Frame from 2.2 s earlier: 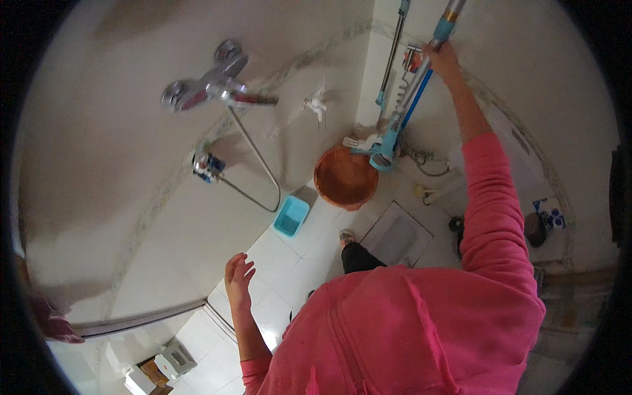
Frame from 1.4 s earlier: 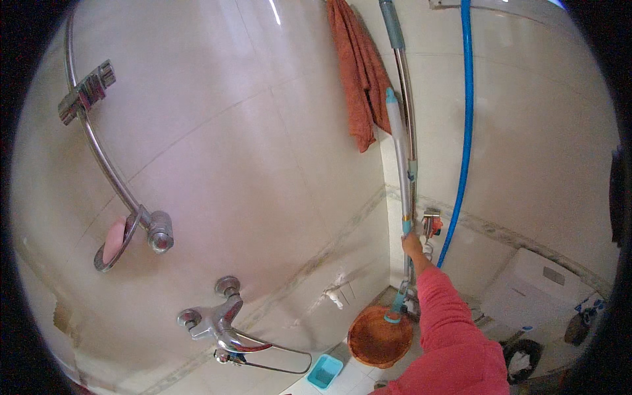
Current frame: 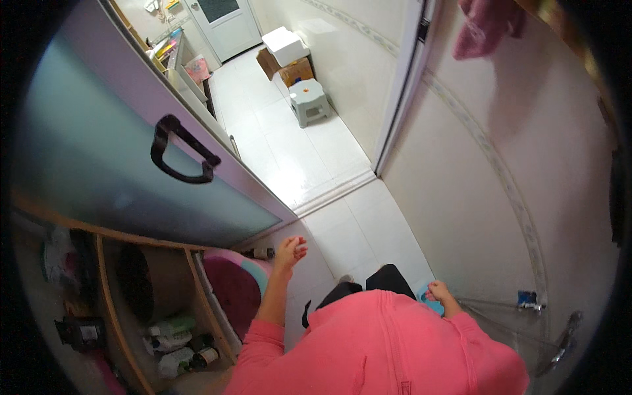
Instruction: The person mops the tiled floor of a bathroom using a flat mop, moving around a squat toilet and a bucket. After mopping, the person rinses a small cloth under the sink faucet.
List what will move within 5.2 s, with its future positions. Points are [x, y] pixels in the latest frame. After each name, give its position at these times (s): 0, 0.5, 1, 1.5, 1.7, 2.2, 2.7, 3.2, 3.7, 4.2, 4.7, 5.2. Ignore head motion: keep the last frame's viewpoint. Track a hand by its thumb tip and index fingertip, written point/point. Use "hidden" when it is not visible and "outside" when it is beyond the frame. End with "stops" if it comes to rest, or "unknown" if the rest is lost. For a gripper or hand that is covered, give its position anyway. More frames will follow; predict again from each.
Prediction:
left hand: [297, 238]/[302, 238] [288, 165]/[293, 166] [255, 131]/[258, 133] [223, 95]/[226, 96] [212, 81]/[215, 83] [189, 67]/[191, 67] [173, 64]/[174, 65] [160, 71]/[160, 72] [159, 67]/[159, 69] [161, 65]/[161, 66] stops
right hand: [428, 285]/[427, 286] [381, 170]/[381, 174] [305, 107]/[306, 111] [297, 77]/[298, 80] [259, 65]/[260, 68] [232, 53]/[232, 55] [197, 35]/[196, 37] [157, 48]/[154, 50] [141, 71]/[138, 74] [147, 64]/[144, 67] [163, 67]/[161, 70] [163, 68]/[159, 72]

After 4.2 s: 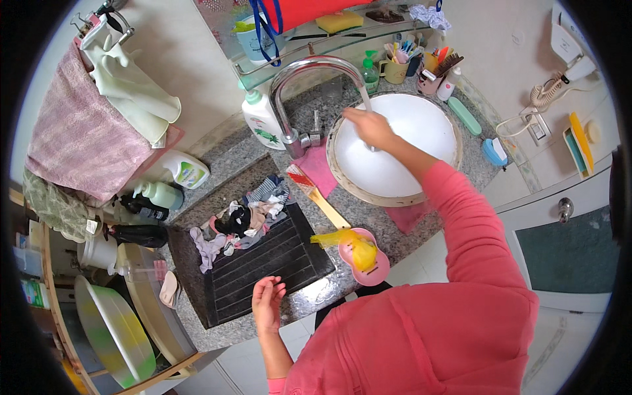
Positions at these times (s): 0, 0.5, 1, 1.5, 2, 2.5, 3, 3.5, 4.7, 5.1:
blue and white striped sock: [262, 191] [262, 191] [262, 191] [262, 191] [262, 191] [262, 191] [255, 246] [240, 251] [381, 153] [381, 153]
dark striped sock: [282, 190] [282, 190] [282, 190] [282, 190] [282, 190] [282, 190] [282, 190] [292, 189] [394, 145] [394, 145]
left hand: [270, 282]/[271, 278] [277, 289]/[278, 285] [276, 289]/[279, 285] [263, 280]/[267, 276] [248, 260]/[252, 257] [244, 281]/[248, 277] [242, 235]/[246, 231] [222, 244]/[232, 235] [250, 234]/[257, 230] [228, 266]/[230, 260]
right hand: [361, 126]/[350, 118] [389, 157]/[381, 151] [389, 154]/[379, 144] [390, 153]/[385, 147] [270, 213]/[263, 206] [283, 199]/[284, 188] [258, 228]/[260, 227] [288, 193]/[291, 189] [313, 167]/[310, 148] [283, 223]/[270, 194]

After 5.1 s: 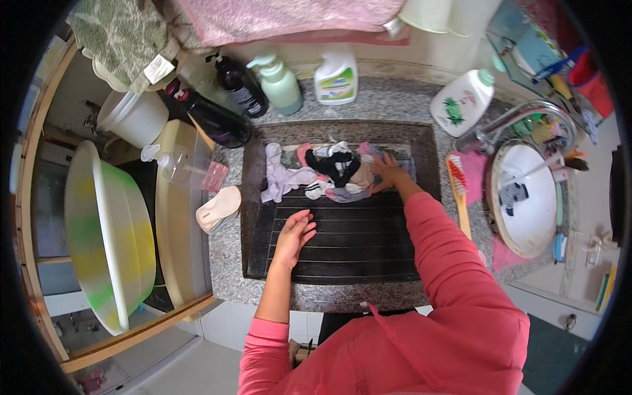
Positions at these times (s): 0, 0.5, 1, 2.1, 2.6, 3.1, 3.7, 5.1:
curved chrome faucet spout: [535, 107] [535, 107] [535, 107] [535, 107] [535, 107] [535, 107] [535, 107] [520, 111]
bunch of assorted small socks: [330, 170] [327, 173] [332, 184] [524, 191] [512, 194] stops
left hand: [305, 216]/[307, 210] [310, 165]/[292, 163] [326, 166]/[318, 169] [522, 184]/[509, 167] [471, 182]/[470, 170] [333, 170]/[330, 159] [341, 158]/[338, 146] [469, 182]/[469, 165]
right hand: [373, 192]/[373, 156] [351, 179]/[352, 159] [335, 178]/[333, 159] [532, 192]/[532, 173] [524, 173]/[521, 162] [524, 200]/[520, 194] [535, 207]/[532, 199] [529, 185]/[527, 168]

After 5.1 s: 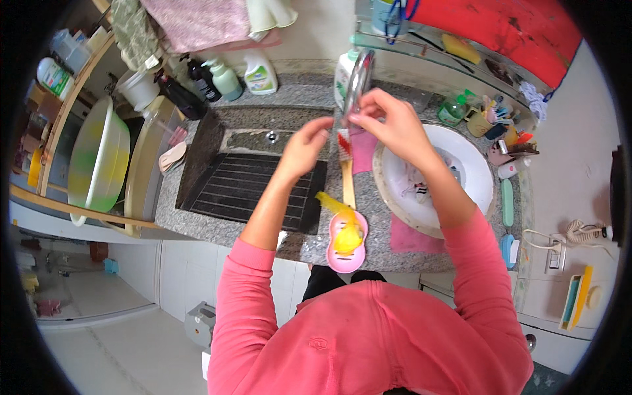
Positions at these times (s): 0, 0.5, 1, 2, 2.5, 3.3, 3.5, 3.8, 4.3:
curved chrome faucet spout: [362, 67] [370, 55] [370, 55] [361, 60] [354, 66] stops
left hand: [325, 134]/[331, 123] [254, 185]/[257, 176] [260, 196]/[263, 187] [316, 117]/[322, 105] [310, 175]/[316, 172] [299, 158]/[317, 153] [304, 157]/[321, 152] [292, 168]/[303, 162] [263, 168]/[279, 157]
right hand: [357, 118]/[363, 108] [396, 114]/[388, 105] [405, 119]/[394, 110] [390, 122]/[379, 109] [359, 153]/[353, 139] [331, 156]/[320, 155] [333, 155]/[323, 153] [309, 161]/[303, 163] [291, 159]/[280, 159]

